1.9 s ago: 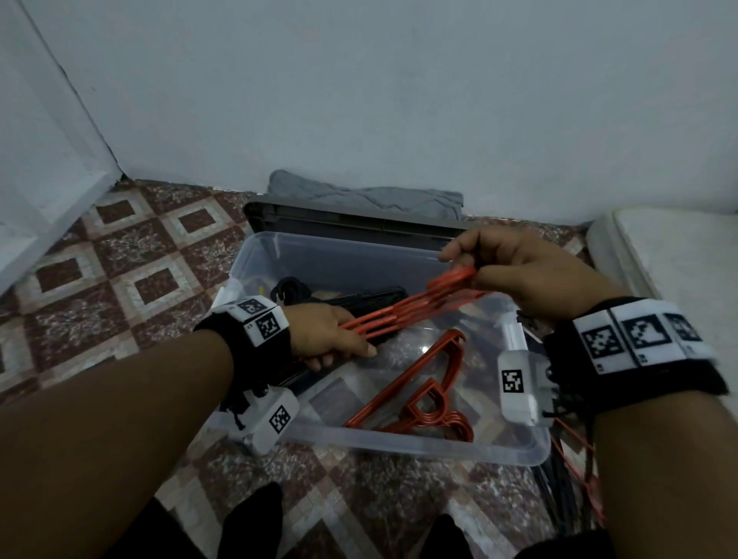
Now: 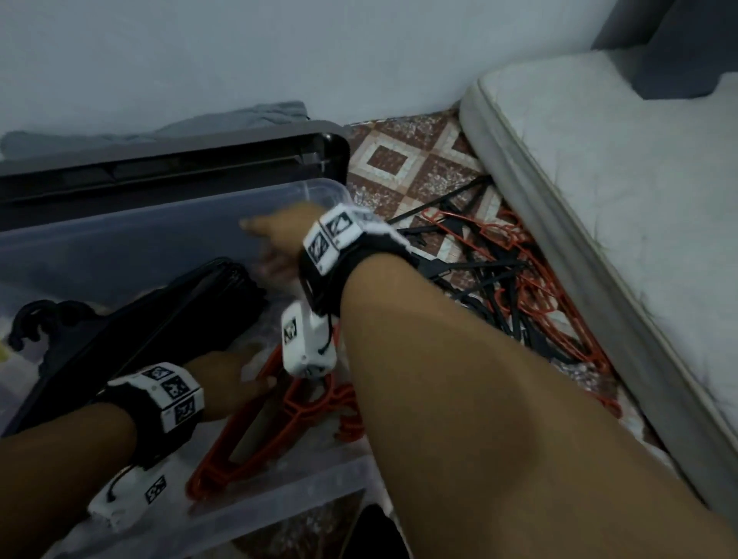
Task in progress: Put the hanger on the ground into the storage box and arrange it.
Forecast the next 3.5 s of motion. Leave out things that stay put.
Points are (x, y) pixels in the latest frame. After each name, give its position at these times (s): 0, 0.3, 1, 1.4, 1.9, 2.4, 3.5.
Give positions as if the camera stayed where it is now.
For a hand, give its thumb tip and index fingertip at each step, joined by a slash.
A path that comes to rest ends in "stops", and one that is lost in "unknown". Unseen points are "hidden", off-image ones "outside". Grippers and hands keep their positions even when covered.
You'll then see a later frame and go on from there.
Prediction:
bunch of red hangers: (280, 413) (289, 386) stops
bundle of red and black hangers: hidden (496, 360) (496, 360) (493, 366) (489, 382) (493, 386) (493, 389)
left hand: (275, 377)/(262, 342) (357, 290)/(352, 248) (497, 413)/(480, 364) (490, 436)/(482, 383) (507, 462)/(486, 413) (464, 410)/(441, 412) (490, 419)/(477, 416)
right hand: (250, 233)/(265, 244) (509, 81)/(500, 97) (546, 383)/(554, 367) (546, 364)/(557, 349) (536, 391)/(540, 390) (504, 416)/(515, 392) (497, 419)/(505, 401)

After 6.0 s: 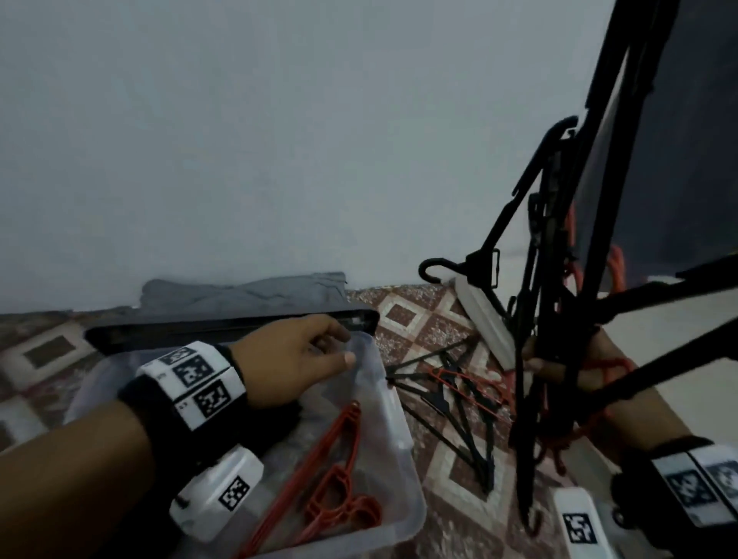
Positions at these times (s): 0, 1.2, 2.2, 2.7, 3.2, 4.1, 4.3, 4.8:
bundle of red and black hangers: (565, 311) (152, 386) (189, 453) (155, 509) stops
black plastic hanger: hidden hidden hidden (171, 446) (122, 430) (109, 389) (136, 385) (136, 379)
black plastic hanger: hidden hidden hidden hidden (241, 496) (274, 469) (281, 437) (259, 411)
left hand: (355, 357)/(352, 339) (175, 368)/(177, 385) (190, 432)/(184, 449) (178, 398)/(174, 416) (189, 335)/(184, 343) (128, 294)/(140, 299) (131, 319)/(128, 333) (99, 312)/(105, 328)
right hand: (555, 388)/(564, 363) (237, 390)/(249, 378) (249, 436)/(259, 436) (274, 372)/(269, 365) (276, 341)/(272, 338) (246, 461)/(265, 459) (272, 428)/(286, 433) (269, 407)/(260, 376)

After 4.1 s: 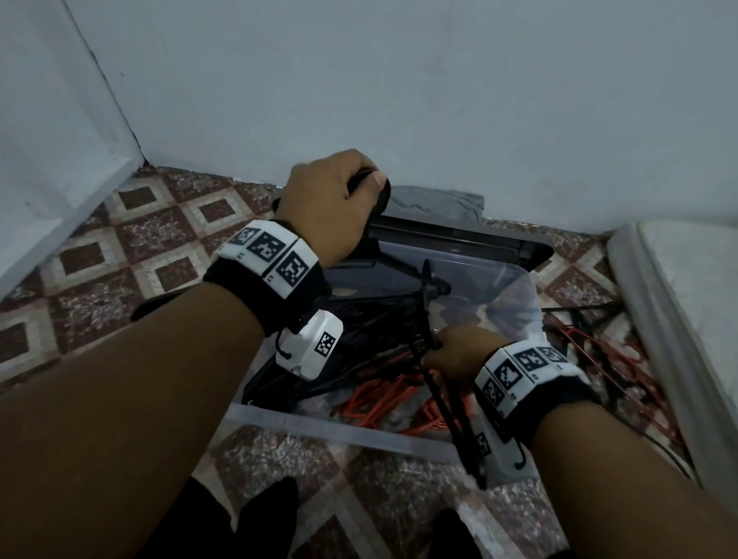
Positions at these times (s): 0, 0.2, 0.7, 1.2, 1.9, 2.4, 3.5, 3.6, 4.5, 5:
black plastic hanger: (340, 259) (352, 262) (345, 256) (372, 219) (369, 170) (374, 192) (391, 234) (383, 246) (396, 289) (398, 323)
black plastic hanger: (444, 375) (453, 348) (446, 319) (443, 316) (474, 295) (499, 248) (506, 310) (505, 298) (431, 299) (427, 346)
left hand: (376, 168)/(377, 177) (360, 196)/(352, 209) (329, 182)/(325, 200) (381, 197)/(395, 187) (369, 187)/(388, 182) (355, 169)/(357, 164) (387, 195)/(385, 190) (374, 186)/(371, 181) (433, 238)/(403, 259) (433, 258)/(445, 258)
right hand: (420, 359)/(434, 363) (448, 338)/(456, 346) (462, 319)/(448, 285) (475, 311)/(449, 299) (497, 261)/(471, 266) (528, 244)/(520, 199) (589, 188)/(556, 203) (620, 176)/(579, 199) (563, 202)/(570, 200) (475, 247)/(480, 243)

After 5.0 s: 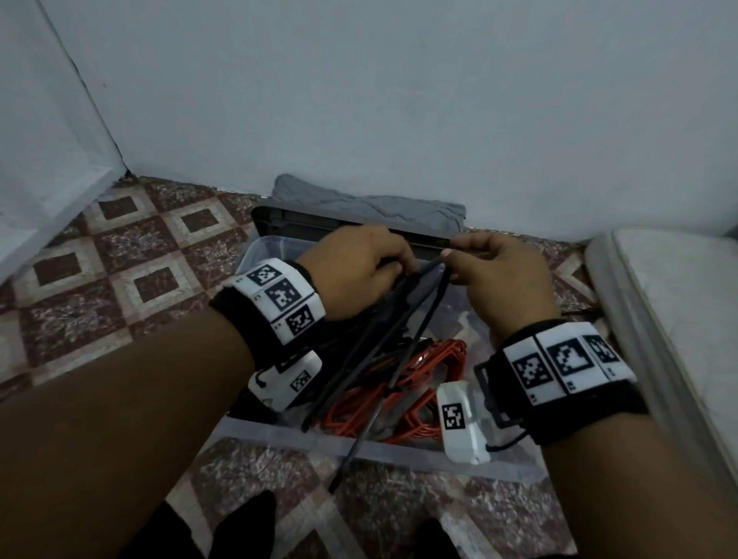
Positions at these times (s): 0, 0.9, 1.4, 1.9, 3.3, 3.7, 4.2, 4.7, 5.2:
black plastic hanger: (369, 328) (385, 323) (416, 327) (459, 333) (459, 312) (451, 308) (451, 312) (443, 330) (473, 312)
black plastic hanger: (398, 352) (443, 317) (434, 325) (468, 331) (468, 310) (459, 307) (459, 310) (449, 327) (480, 310)
black plastic hanger: hidden hidden hidden (339, 342) (361, 306) (376, 300) (397, 295) (385, 321) (355, 317)
left hand: (402, 264)/(414, 264) (386, 259)/(389, 254) (359, 250)/(343, 262) (307, 337)/(299, 310) (269, 176)/(272, 213) (261, 198)/(272, 225) (267, 207)/(274, 245) (412, 261)/(415, 254) (383, 253)/(396, 242)
right hand: (443, 253)/(448, 248) (444, 260)/(440, 239) (444, 268)/(437, 250) (467, 257)/(468, 249) (466, 248)/(460, 263) (448, 263)/(447, 260) (449, 264)/(456, 272) (426, 275)/(432, 282) (493, 262)/(477, 259)

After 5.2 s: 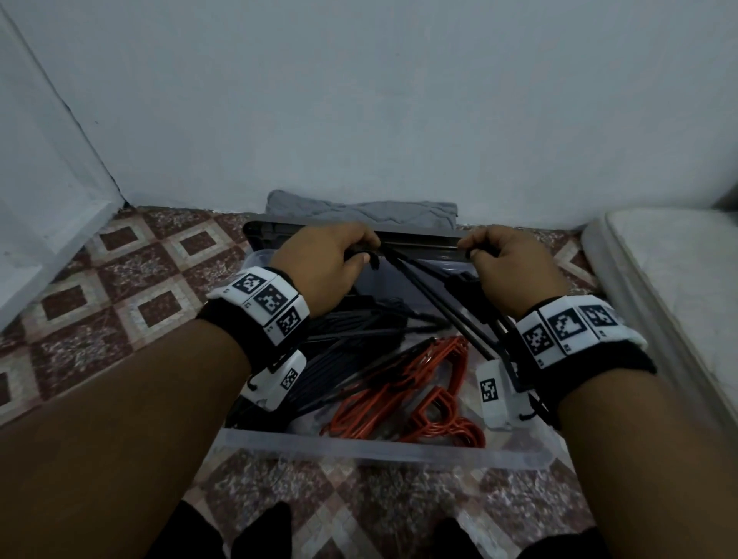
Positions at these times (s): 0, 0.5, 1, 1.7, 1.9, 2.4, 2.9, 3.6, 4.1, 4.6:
bundle of red and black hangers: (381, 386) (381, 386) (381, 386) (381, 386) (381, 386) (381, 386) (381, 386) (397, 395) (389, 375) (380, 387)
black plastic hanger: (461, 302) (450, 319) (463, 297) (431, 330) (430, 330) (436, 336) (449, 313) (452, 301) stops
black plastic hanger: (468, 300) (456, 316) (471, 294) (437, 327) (437, 327) (442, 333) (455, 309) (458, 299) stops
black plastic hanger: (346, 317) (379, 377) (400, 374) (402, 336) (411, 332) (425, 336) (446, 316) (448, 304) stops
left hand: (366, 252)/(378, 241) (378, 267)/(387, 269) (387, 289)/(407, 290) (416, 284)/(419, 277) (418, 275)/(421, 263) (409, 279)/(413, 264) (384, 355)/(367, 352) (404, 397)/(397, 381) (391, 357)/(367, 354) (365, 402)/(369, 378)
right hand: (476, 251)/(460, 250) (449, 260)/(438, 251) (485, 250)/(462, 238) (413, 286)/(403, 263) (417, 284)/(407, 264) (421, 262)/(410, 252) (451, 259)/(441, 246) (459, 248)/(454, 238) stops

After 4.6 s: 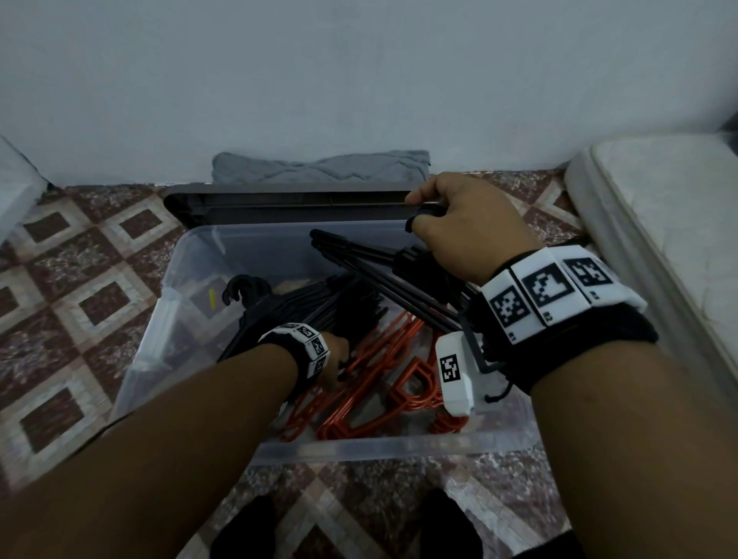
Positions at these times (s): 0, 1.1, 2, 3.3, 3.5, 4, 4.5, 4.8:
black plastic hanger: (413, 279) (412, 281) (414, 281) (459, 244) (422, 267) (353, 318) (359, 280) (340, 250)
black plastic hanger: (420, 275) (419, 278) (421, 278) (466, 240) (430, 262) (359, 312) (366, 275) (347, 245)
black plastic hanger: (411, 282) (410, 285) (411, 285) (457, 248) (419, 271) (350, 323) (357, 283) (338, 254)
black plastic hanger: hidden hidden hidden (332, 305) (325, 324) (320, 332) (350, 287) (332, 255)
left hand: (335, 388)/(340, 359) (359, 330)/(332, 360) (362, 392)/(338, 373) (360, 209)/(352, 217) (344, 245)/(336, 237) (337, 262)/(332, 252) (322, 292)/(319, 242) (280, 254)/(281, 230)
right hand: (415, 213)/(406, 199) (412, 217)/(403, 202) (414, 215)/(406, 200) (474, 169)/(462, 143) (427, 206)/(408, 178) (355, 270)/(318, 228) (373, 196)/(339, 171) (380, 187)/(372, 123)

